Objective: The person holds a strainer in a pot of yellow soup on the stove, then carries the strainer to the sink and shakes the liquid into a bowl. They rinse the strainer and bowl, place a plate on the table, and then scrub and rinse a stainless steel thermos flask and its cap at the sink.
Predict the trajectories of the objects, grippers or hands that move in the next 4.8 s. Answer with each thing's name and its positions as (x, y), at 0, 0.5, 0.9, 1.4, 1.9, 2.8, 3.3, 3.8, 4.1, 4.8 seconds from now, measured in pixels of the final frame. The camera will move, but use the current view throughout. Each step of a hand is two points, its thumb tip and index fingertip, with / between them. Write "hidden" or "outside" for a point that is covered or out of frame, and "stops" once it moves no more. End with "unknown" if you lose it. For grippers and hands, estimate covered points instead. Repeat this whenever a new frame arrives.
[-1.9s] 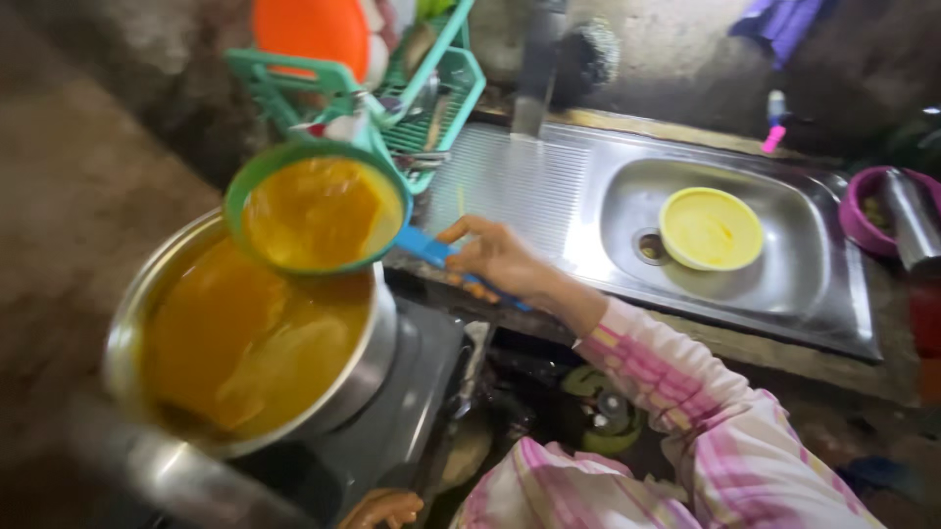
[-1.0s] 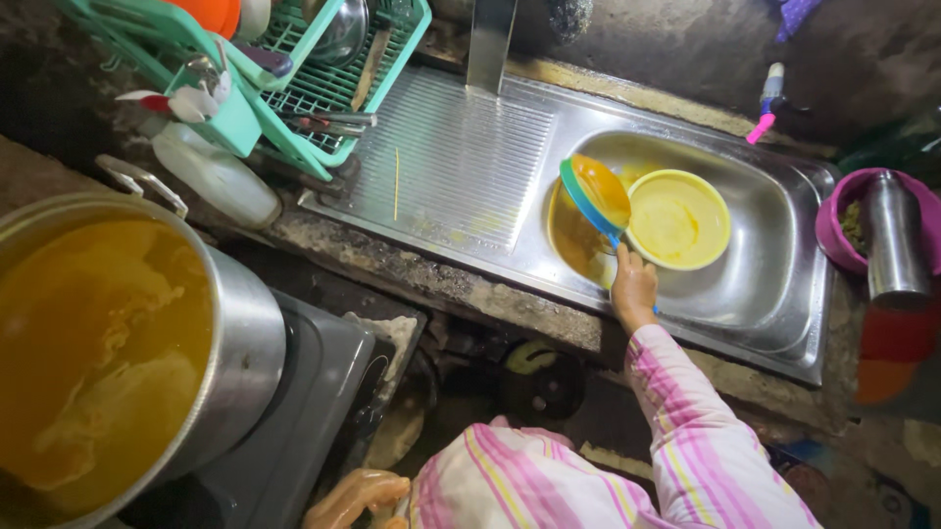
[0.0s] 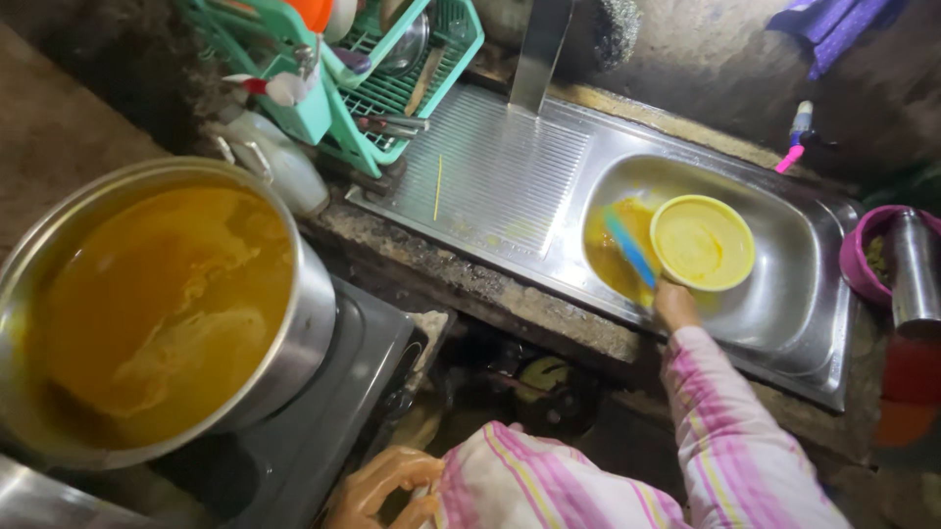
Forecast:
green strainer with blue handle: (628, 245) (610, 43) (266, 203) (186, 306) (179, 306) (120, 289) (89, 345) (110, 353) (134, 310) (173, 280)
left hand: (432, 502)/(434, 470) (407, 525)/(402, 494) outside outside outside outside outside outside outside outside
right hand: (656, 277)/(656, 273) (673, 196)/(673, 169) (417, 179)/(391, 144) (258, 261)/(251, 243) (251, 268)/(252, 257) (248, 250)/(196, 236) (226, 294)/(182, 278) (251, 308)/(216, 284) (287, 296)/(253, 261) (322, 295)/(300, 258)

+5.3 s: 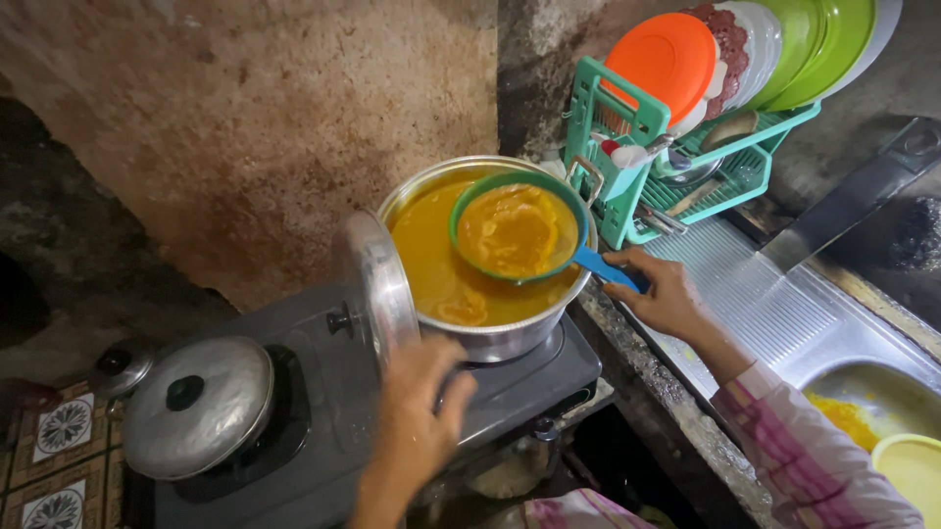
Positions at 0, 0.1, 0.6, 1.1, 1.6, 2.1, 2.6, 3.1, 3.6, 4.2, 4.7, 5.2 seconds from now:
green strainer with blue handle: (519, 228) (522, 223) (514, 237) (518, 223) (519, 217) (515, 218) (510, 218) (517, 223) (653, 193) (863, 427) (847, 433) (922, 353)
left hand: (466, 385)/(459, 358) (441, 342)/(397, 290) (416, 289)/(368, 247) (416, 293)/(369, 249) (416, 295)/(369, 249) (419, 299)/(373, 252) (424, 300)/(379, 253) (448, 310)/(406, 258) (513, 317)/(486, 250) (600, 348)/(579, 276) (600, 343)/(573, 275) (493, 330)/(449, 270)
right hand: (607, 290)/(609, 257) (605, 291)/(606, 257) (605, 296)/(606, 261) (597, 294)/(598, 262) (597, 288)/(601, 256) (596, 284)/(600, 252) (590, 291)/(592, 259) (589, 290)/(592, 261) (720, 305)/(731, 275) (889, 479)/(890, 480) (871, 478)/(866, 483) (929, 448)/(928, 439)

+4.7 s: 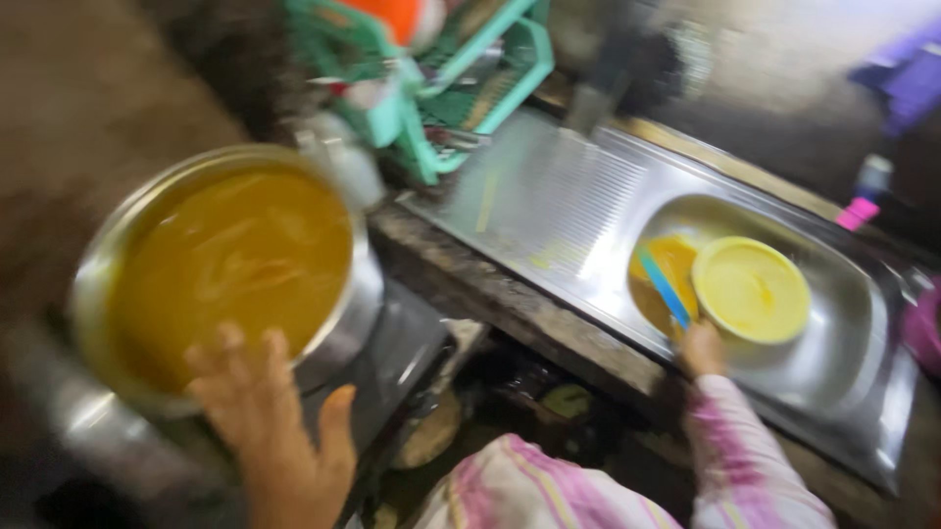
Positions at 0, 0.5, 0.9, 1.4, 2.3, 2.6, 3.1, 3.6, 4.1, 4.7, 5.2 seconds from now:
green strainer with blue handle: (662, 284) (687, 200) (394, 100) (244, 232) (244, 237) (247, 231) (361, 140) (716, 184) (742, 213) (683, 271) (707, 267)
large metal pot lid with black knob: (110, 433) (110, 433) (110, 433) (110, 433) (147, 403) outside (135, 290) (225, 270) (224, 274) (216, 283) hidden
left hand: (346, 386)/(272, 332) (181, 462)/(42, 444) (131, 483)/(6, 466) (85, 498)/outside (89, 445)/(74, 434) outside (84, 277)/(61, 230) (202, 233)/(202, 206) (208, 251)/(200, 224) (490, 321)/(484, 273) (710, 311)/(713, 286)
right hand: (686, 315)/(685, 319) (710, 282)/(709, 272) (516, 214)/(513, 176) (351, 261)/(333, 230) (371, 277)/(361, 249) (374, 269)/(363, 240) (478, 232)/(470, 201) (735, 248)/(736, 259) (762, 290)/(764, 287) (686, 328)/(682, 304) (735, 323)/(718, 305)

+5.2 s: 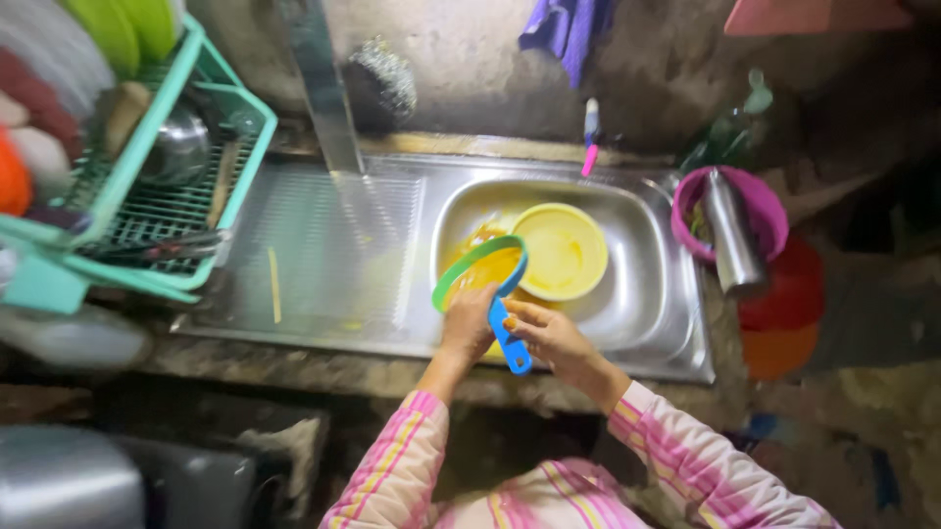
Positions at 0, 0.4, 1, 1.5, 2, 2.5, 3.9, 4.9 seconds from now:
green strainer with blue handle: (481, 273) (471, 269) (471, 275) (475, 272) (467, 275) (546, 292) (443, 281) (460, 267)
yellow plastic bowl: (557, 251) (552, 260) (553, 270) (554, 255) (552, 271) (497, 185) (537, 230) (574, 243)
left hand: (506, 308)/(499, 284) (454, 255)/(449, 258) (457, 254)/(451, 267) (464, 246)/(462, 260) (444, 258)/(445, 268) (497, 257)/(500, 257) (418, 278)/(417, 277) (435, 265)/(429, 257)
right hand: (516, 320)/(502, 306) (559, 230)/(552, 240) (526, 243)/(512, 254) (509, 242)/(494, 251) (580, 272)/(581, 272) (506, 205)/(501, 197) (584, 208)/(587, 206) (611, 236)/(605, 238)

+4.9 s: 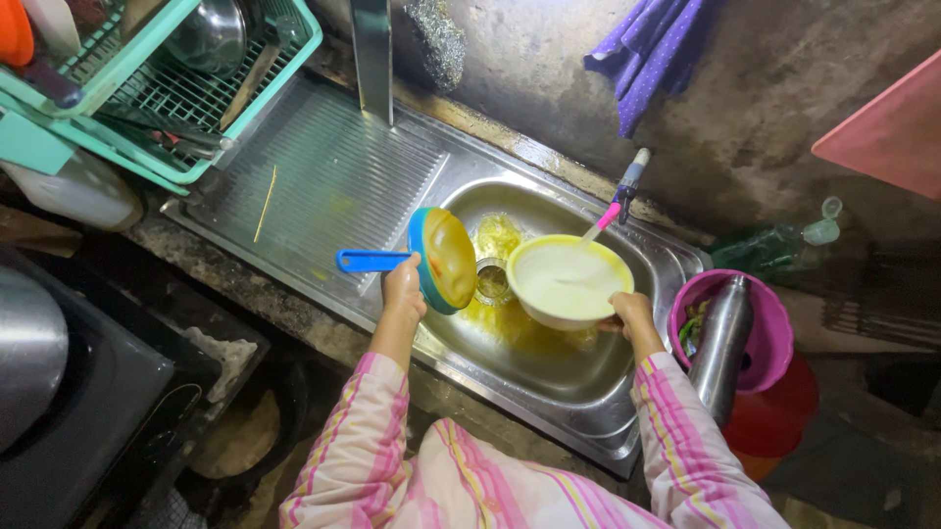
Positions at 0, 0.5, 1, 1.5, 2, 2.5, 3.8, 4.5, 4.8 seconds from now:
green strainer with blue handle: (443, 260) (452, 269) (441, 276) (449, 289) (427, 276) (397, 226) (455, 238) (464, 289) (557, 299)
yellow plastic bowl: (569, 281) (583, 272) (586, 271) (594, 263) (583, 283) (423, 168) (536, 297) stops
thin wooden skewer: (265, 203) (265, 203) (265, 203) (265, 203) (265, 203) (265, 203) (265, 203) (230, 219) (232, 214)
left hand: (418, 249)/(418, 238) (431, 253)/(437, 254) (419, 257)/(426, 259) (433, 278)/(435, 270) (413, 253)/(416, 257) (385, 174)/(390, 188) (468, 273)/(476, 265) (285, 246)/(282, 237) (258, 231)/(260, 227)
right hand: (606, 292)/(601, 289) (611, 290)/(608, 292) (613, 292)/(612, 292) (614, 287)/(620, 270) (611, 306)/(620, 297) (456, 151)/(464, 124) (528, 284)/(505, 289) (468, 335)/(470, 321) (534, 370)/(545, 353)

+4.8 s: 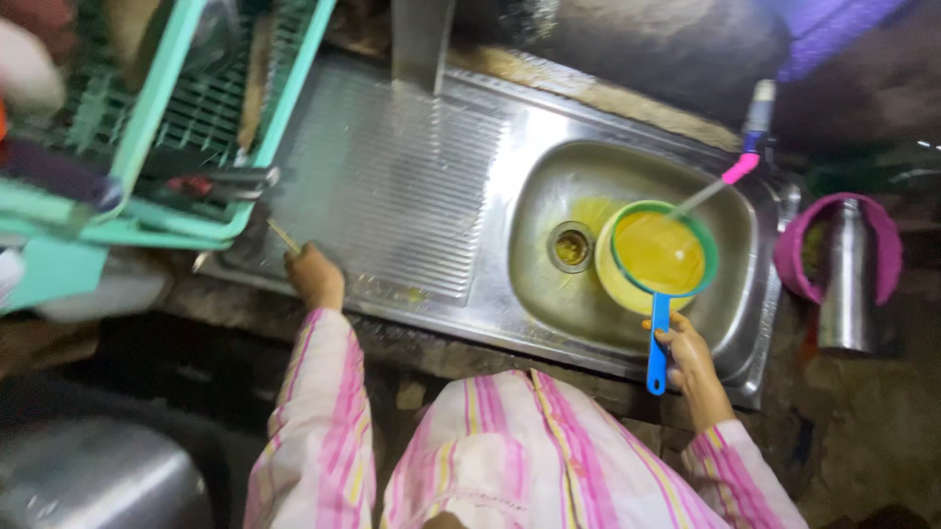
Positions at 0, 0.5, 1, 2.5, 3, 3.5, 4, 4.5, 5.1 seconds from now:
green strainer with blue handle: (663, 250) (648, 266) (607, 251) (660, 267) (660, 267) (660, 267) hidden hidden hidden
yellow plastic bowl: (635, 267) (635, 267) (602, 240) (658, 255) (658, 255) (658, 255) hidden hidden hidden
thin wooden skewer: (285, 238) (341, 247) (401, 247) (617, 285) (643, 283) (601, 393) outside outside hidden
left hand: (314, 247)/(312, 242) (372, 278)/(374, 268) (416, 270)/(417, 269) (596, 285)/(594, 286) (584, 323)/(574, 307) (573, 391)/(559, 380) outside outside outside
right hand: (652, 325)/(653, 304) (637, 277)/(631, 282) (638, 289)/(644, 290) (609, 258)/(595, 255) (626, 288)/(612, 274) (595, 341)/(592, 338) (475, 456)/(469, 459) outside outside

